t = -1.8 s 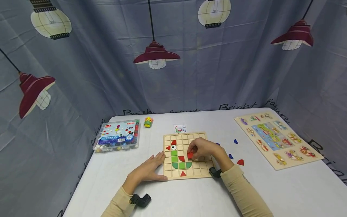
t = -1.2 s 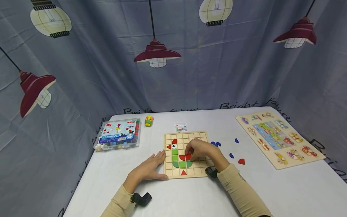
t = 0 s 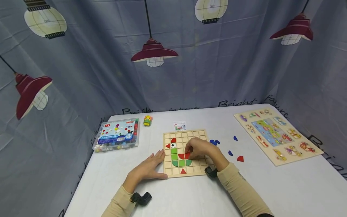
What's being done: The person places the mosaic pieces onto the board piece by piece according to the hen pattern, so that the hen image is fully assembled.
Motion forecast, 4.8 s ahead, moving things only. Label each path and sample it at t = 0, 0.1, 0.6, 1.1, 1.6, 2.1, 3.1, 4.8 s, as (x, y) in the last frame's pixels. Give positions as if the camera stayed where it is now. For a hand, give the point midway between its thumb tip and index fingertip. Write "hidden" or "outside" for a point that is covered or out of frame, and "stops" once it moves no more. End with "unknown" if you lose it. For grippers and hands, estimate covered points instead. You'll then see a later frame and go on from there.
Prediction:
right hand: (191, 158) (192, 157) (203, 155) (214, 155) (228, 157) (243, 162) (241, 158) (241, 155)

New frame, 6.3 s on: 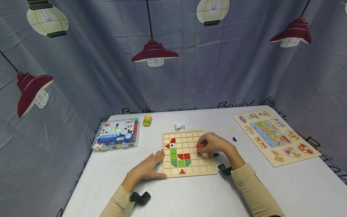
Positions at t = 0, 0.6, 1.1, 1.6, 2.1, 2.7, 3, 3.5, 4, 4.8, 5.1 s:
red quarter-circle mosaic piece: (200, 149) (195, 154) stops
right hand: (203, 151) (198, 156) (197, 157) (196, 158) (195, 158) (205, 148) (212, 150) (217, 151) stops

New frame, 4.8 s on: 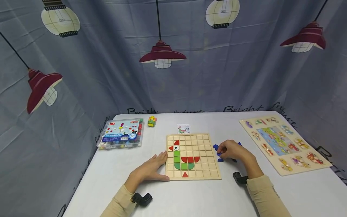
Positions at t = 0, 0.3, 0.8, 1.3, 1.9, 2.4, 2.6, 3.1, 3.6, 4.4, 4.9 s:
blue semicircle mosaic piece: (219, 154) (218, 153) (211, 151) (199, 153) (197, 153) stops
right hand: (224, 157) (223, 156) (215, 154) (204, 154) (201, 156) (201, 156) (200, 155) (205, 153) (213, 150) (222, 149) (227, 150)

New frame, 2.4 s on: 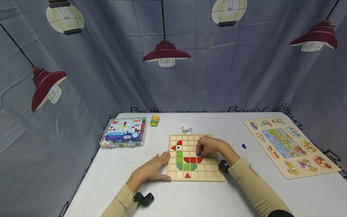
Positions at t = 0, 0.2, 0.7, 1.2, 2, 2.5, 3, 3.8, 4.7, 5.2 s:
blue semicircle mosaic piece: (224, 161) (224, 161) (224, 161) (224, 161) (224, 161) (224, 161) (223, 161) (226, 156) (227, 154) (223, 151)
right hand: (204, 156) (203, 156) (208, 154) (216, 151) (226, 150) (231, 152) (227, 164) (230, 158) (230, 157) (227, 153)

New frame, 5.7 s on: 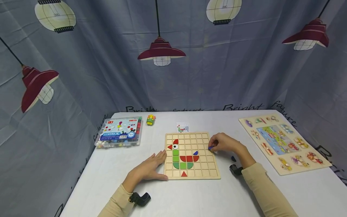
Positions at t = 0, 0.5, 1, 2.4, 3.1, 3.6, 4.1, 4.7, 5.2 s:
blue semicircle mosaic piece: (210, 148) (205, 146) (201, 146) stops
right hand: (214, 150) (209, 149) (205, 149) (206, 149) (225, 144) (238, 143) (243, 145) stops

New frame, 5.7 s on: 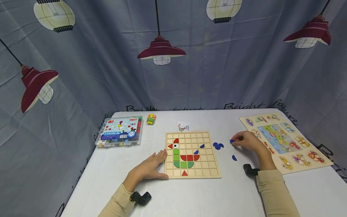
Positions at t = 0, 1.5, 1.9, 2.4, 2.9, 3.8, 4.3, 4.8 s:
blue semicircle mosaic piece: (232, 141) (206, 149) (204, 152) stops
right hand: (236, 143) (210, 151) (207, 154) (206, 155) (206, 155) (214, 149) (224, 144) (221, 150)

